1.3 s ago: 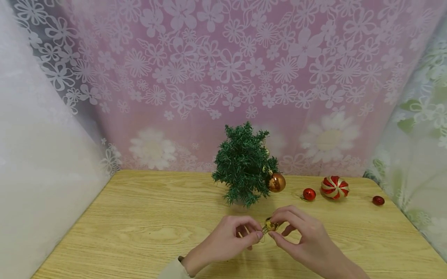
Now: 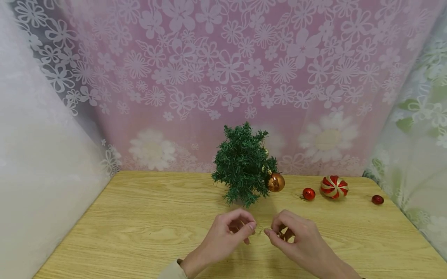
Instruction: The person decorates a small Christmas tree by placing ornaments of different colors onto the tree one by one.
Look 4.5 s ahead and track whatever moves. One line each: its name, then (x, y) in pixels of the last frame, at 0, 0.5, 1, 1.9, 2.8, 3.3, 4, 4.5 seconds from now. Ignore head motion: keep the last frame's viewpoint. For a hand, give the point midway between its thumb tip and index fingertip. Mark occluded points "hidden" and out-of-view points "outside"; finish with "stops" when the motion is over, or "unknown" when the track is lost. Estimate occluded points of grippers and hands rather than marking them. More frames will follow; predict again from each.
small gold ball ornament: (281, 236) (265, 236) (260, 232) (247, 203) (244, 198) stops
left hand: (260, 224) (260, 226) (257, 223) (247, 188) (244, 181) (243, 184) (237, 181) (228, 178)
right hand: (273, 232) (271, 231) (268, 228) (256, 195) (253, 186) (253, 188) (326, 169) (364, 164)

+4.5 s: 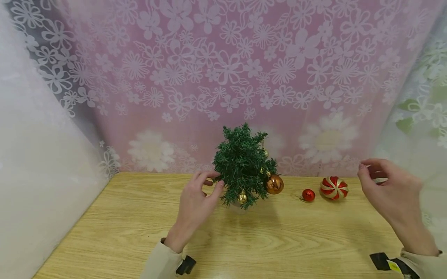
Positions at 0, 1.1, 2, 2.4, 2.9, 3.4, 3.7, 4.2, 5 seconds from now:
left hand: (227, 179) (225, 170) (226, 172) (225, 173) (225, 175) (225, 177) (225, 178) (226, 181) (231, 185)
right hand: (364, 165) (334, 186) (331, 189) (333, 190) (336, 191) (341, 189) stops

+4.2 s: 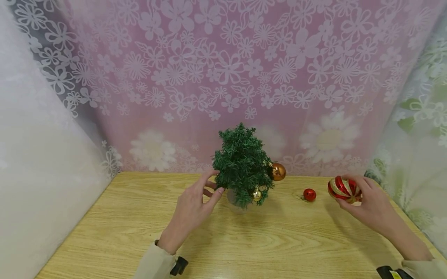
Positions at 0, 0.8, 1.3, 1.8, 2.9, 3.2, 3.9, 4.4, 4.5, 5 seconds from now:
large red and gold striped ornament: (344, 189) (342, 189) (340, 190) (335, 191) (323, 197) (318, 202) (298, 215) (283, 227) (281, 228) (278, 233)
left hand: (227, 180) (232, 185) (236, 187) (238, 187) (240, 191) (240, 201) (249, 214) (257, 220) (259, 221) (259, 229)
right hand: (344, 190) (343, 191) (342, 192) (336, 193) (330, 198) (326, 203) (304, 216) (290, 226) (288, 227) (284, 233)

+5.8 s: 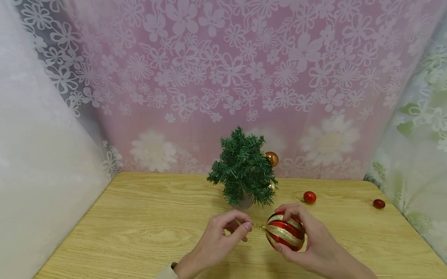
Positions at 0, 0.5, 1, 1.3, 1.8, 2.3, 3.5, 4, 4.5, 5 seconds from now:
large red and gold striped ornament: (285, 232) (285, 237) (286, 238) (286, 238) (266, 248) (261, 242) (258, 201) (260, 197) (263, 196) (260, 199)
left hand: (257, 224) (258, 224) (262, 229) (262, 230) (259, 228) (258, 221) (253, 172) (253, 168) (255, 167) (253, 172)
right hand: (281, 229) (275, 232) (271, 232) (270, 233) (268, 228) (266, 223) (260, 175) (262, 171) (264, 170) (262, 175)

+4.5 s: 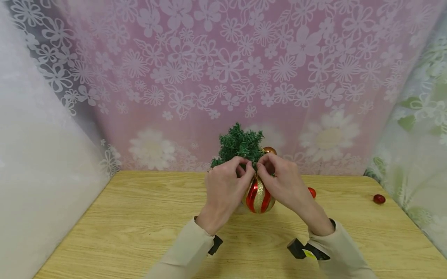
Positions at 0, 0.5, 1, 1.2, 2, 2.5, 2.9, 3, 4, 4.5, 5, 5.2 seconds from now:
small dark red ball ornament: (379, 199) (379, 199) (379, 199) (379, 199) (379, 199) (379, 199) (379, 198) (379, 199) (361, 189) (354, 191) (345, 194) (341, 195)
left hand: (254, 165) (251, 169) (232, 159) (231, 160) (230, 164) (229, 165) (228, 164) (228, 164) (231, 174) (230, 180) (236, 187) (239, 188)
right hand: (262, 168) (261, 173) (311, 168) (336, 171) (370, 188) (376, 194) (377, 197) (377, 199) (354, 187) (347, 188) (340, 192) (335, 194)

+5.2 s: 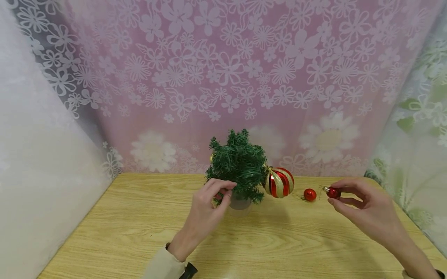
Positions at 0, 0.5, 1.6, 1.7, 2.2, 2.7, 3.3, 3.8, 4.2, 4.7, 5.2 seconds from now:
small dark red ball ornament: (334, 193) (318, 199) (292, 202) (291, 202) (282, 205) (276, 210) (278, 211) (284, 217) (288, 224) (263, 228) (246, 224)
left hand: (239, 189) (247, 192) (259, 198) (259, 199) (269, 211) (270, 213) (265, 214) (257, 207) (258, 210) (253, 214) (242, 220)
right hand: (335, 195) (323, 202) (299, 205) (297, 205) (288, 208) (282, 213) (280, 215) (280, 223) (277, 222) (271, 220) (259, 223)

